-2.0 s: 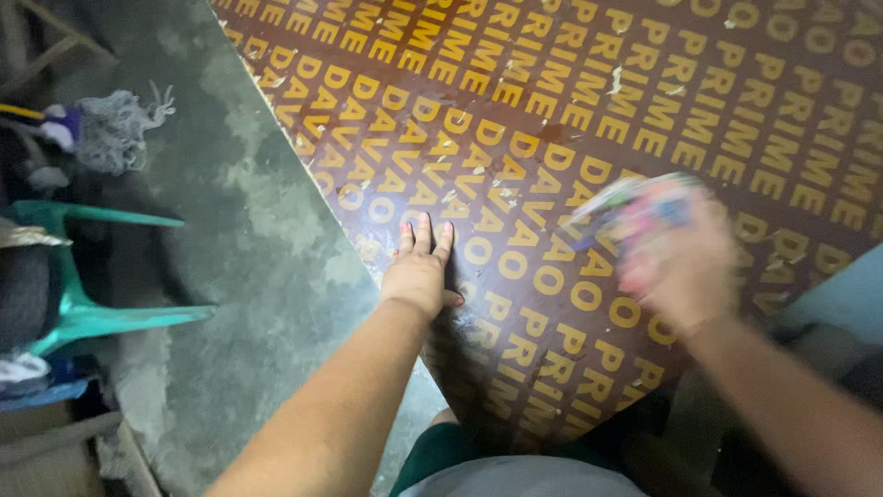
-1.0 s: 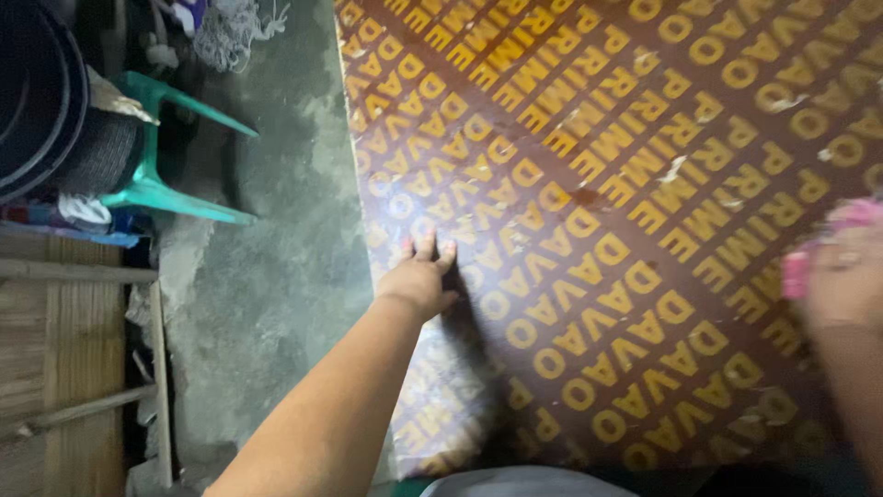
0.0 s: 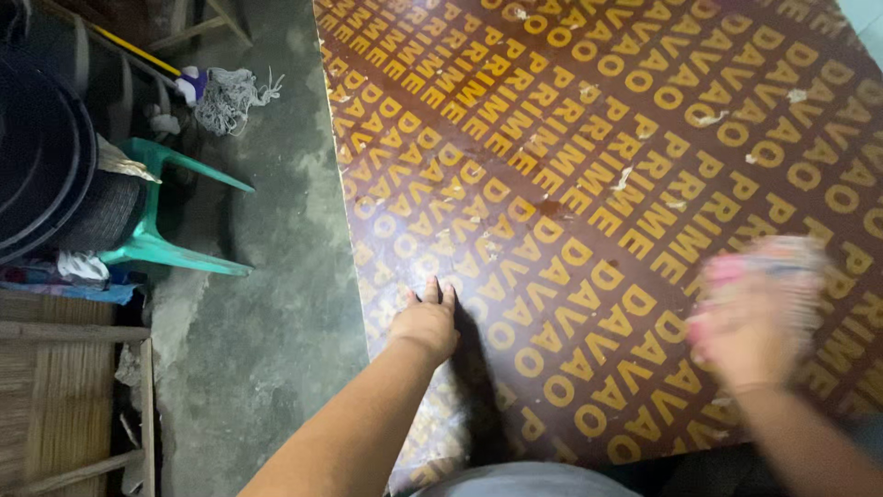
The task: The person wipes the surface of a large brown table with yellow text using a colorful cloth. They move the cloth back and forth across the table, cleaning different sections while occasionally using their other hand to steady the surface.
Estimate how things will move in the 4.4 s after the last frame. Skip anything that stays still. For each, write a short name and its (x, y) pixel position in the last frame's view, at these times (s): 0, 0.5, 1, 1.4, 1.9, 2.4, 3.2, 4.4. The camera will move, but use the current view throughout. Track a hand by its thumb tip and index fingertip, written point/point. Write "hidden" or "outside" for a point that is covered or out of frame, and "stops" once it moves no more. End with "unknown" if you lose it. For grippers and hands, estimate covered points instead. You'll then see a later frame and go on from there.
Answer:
colorful patterned cloth: (763, 287) (728, 275) (627, 277) (802, 217) (592, 192) (625, 217) (678, 258) hidden
left hand: (454, 334)/(446, 285) (507, 328)/(507, 273) (510, 307)/(500, 261) (521, 322)/(468, 250) (520, 330)/(471, 247) (519, 330)/(472, 246) (524, 331)/(473, 247) (482, 332)/(463, 275)
right hand: (711, 309)/(721, 288) (703, 323)/(716, 289) (607, 317)/(606, 295) (781, 242)/(791, 235) (581, 229)/(579, 202) (773, 201)/(782, 183) (683, 271)/(684, 234) unknown

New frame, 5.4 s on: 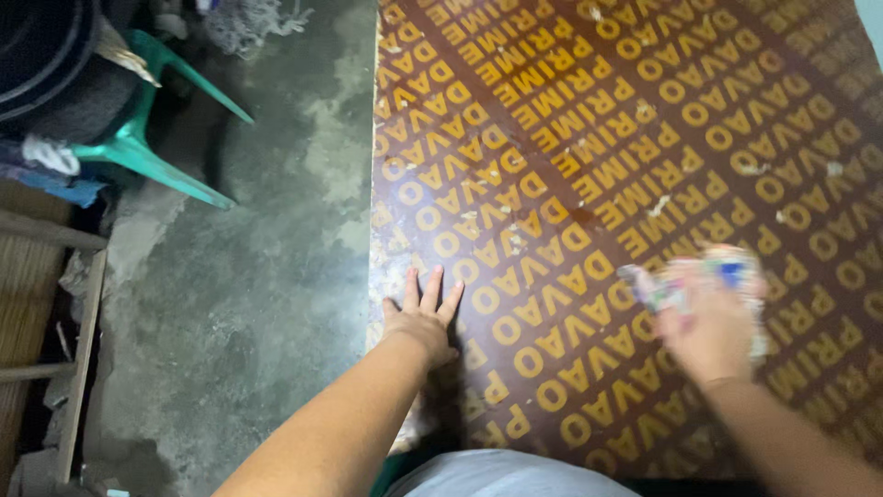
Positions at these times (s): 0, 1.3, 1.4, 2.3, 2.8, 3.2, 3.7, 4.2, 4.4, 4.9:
colorful patterned cloth: (704, 287) (728, 330) (788, 294) (850, 278) (714, 299) (879, 253) (714, 308) (709, 309) (705, 321) (447, 348)
left hand: (458, 359)/(460, 283) (602, 375)/(552, 298) (600, 375)/(552, 297) (597, 375)/(552, 298) (599, 373)/(555, 297) (602, 372)/(557, 297) (606, 374)/(560, 298) (741, 310)/(722, 257) (739, 358)/(727, 303) (497, 346)/(461, 316)
right hand: (665, 309)/(677, 273) (723, 369)/(703, 338) (773, 342)/(764, 310) (824, 314)/(827, 286) (698, 343)/(687, 311) (825, 282)/(850, 242) (703, 354)/(686, 317) (730, 314)/(724, 251) (760, 298)/(749, 245) (760, 289)/(763, 241)

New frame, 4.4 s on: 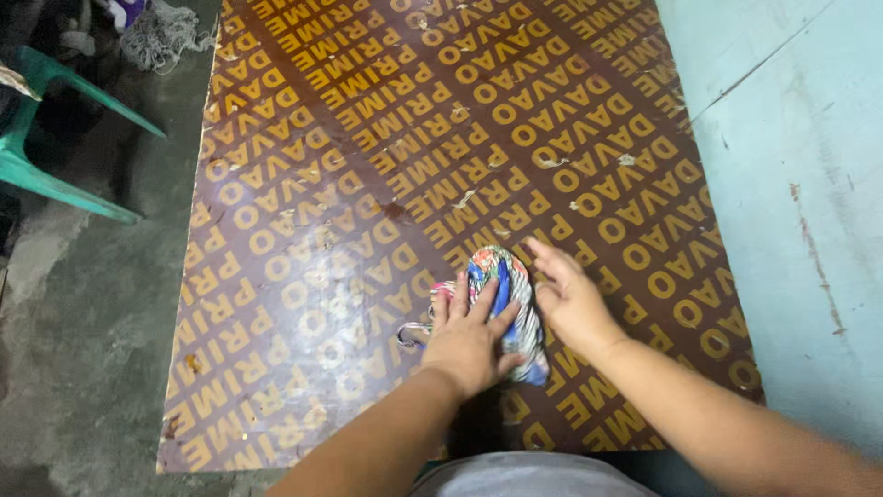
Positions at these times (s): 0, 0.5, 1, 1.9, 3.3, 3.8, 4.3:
colorful patterned cloth: (490, 311) (255, 340) (266, 365) (246, 365) (328, 254) (215, 387) (483, 309)
left hand: (513, 345)/(512, 293) (310, 338)/(278, 309) (303, 390)/(293, 362) (272, 386)/(246, 350) (339, 281)/(335, 248) (238, 379)/(207, 366) (471, 347)/(495, 310)
right hand: (541, 288)/(532, 239) (552, 281)/(559, 237) (552, 293)/(565, 245) (533, 307)/(576, 239) (532, 315)/(576, 250) (542, 311)/(582, 243) (557, 315)/(576, 242)

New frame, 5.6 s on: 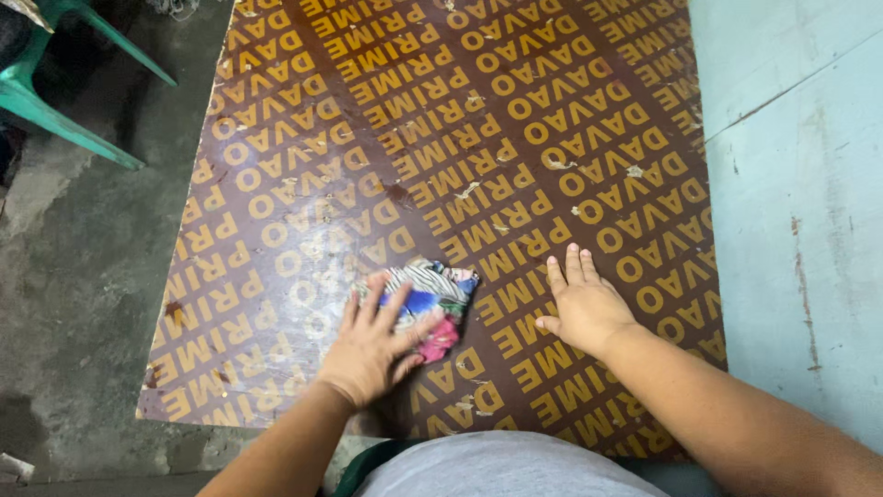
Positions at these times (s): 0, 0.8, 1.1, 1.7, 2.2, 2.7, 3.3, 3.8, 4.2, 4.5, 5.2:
colorful patterned cloth: (418, 304) (254, 269) (442, 257) (308, 238) (475, 286) (353, 246) (298, 225) (369, 222) (457, 272) (560, 251) (492, 327)
left hand: (422, 349)/(441, 300) (289, 268)/(267, 241) (450, 294)/(465, 258) (341, 254)/(329, 217) (460, 321)/(485, 295) (378, 270)/(374, 231) (312, 254)/(317, 232) (395, 244)/(383, 204) (447, 265)/(445, 254) (368, 302)/(363, 273) (347, 319)/(351, 285)
right hand: (539, 321)/(556, 256) (574, 318)/(605, 255) (578, 321)/(612, 261) (581, 320)/(614, 259) (585, 324)/(619, 261) (580, 323)/(617, 261) (563, 331)/(607, 263) (548, 303)/(585, 251) (454, 310)/(451, 252) (571, 272)/(569, 249) (513, 338)/(486, 306)

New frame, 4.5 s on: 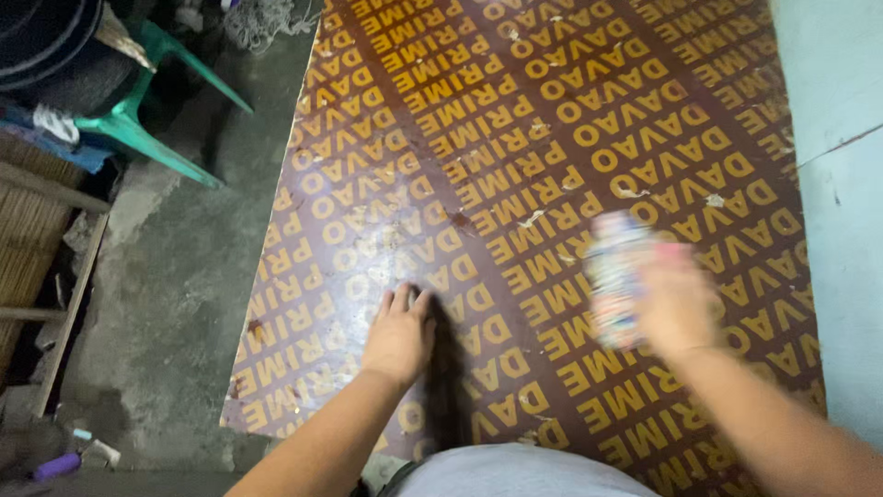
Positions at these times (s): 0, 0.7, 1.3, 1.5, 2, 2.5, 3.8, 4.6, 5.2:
colorful patterned cloth: (635, 279) (561, 357) (599, 317) (573, 346) (675, 295) (662, 293) (558, 331) (570, 300) (687, 271)
left hand: (435, 325)/(430, 295) (414, 340)/(418, 307) stops
right hand: (647, 301)/(644, 277) (583, 370)/(555, 335) (570, 350)/(588, 304) (570, 366)/(547, 321) (656, 311)/(678, 280) (650, 321)/(663, 287) (554, 356)/(547, 317) (576, 327)/(568, 285) (687, 301)/(687, 261)

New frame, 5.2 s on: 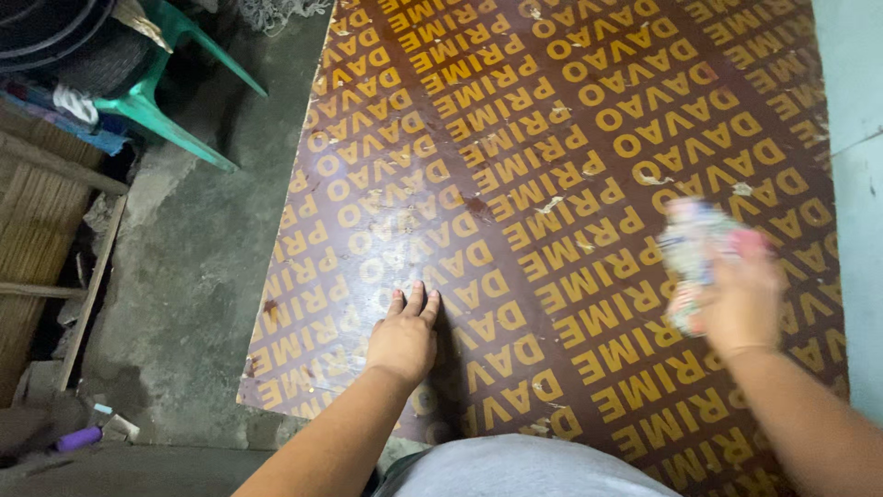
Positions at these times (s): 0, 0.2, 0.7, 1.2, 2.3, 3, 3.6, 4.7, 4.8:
colorful patterned cloth: (708, 260) (726, 256) (565, 285) (599, 208) (569, 218) (599, 282) (752, 310) (582, 330) (641, 307)
left hand: (426, 333)/(433, 293) (429, 335)/(435, 294) (448, 325)/(442, 272) (464, 345)/(443, 258) (465, 345)/(444, 256) (460, 333)/(463, 268) (465, 332)/(473, 280) stops
right hand: (707, 290)/(708, 249) (685, 271)/(721, 237) (589, 307)/(573, 280) (576, 244)/(590, 205) (582, 235)/(569, 203) (615, 331)/(605, 303) (723, 336)/(740, 309) (602, 352)/(574, 329) (661, 329)/(638, 308)

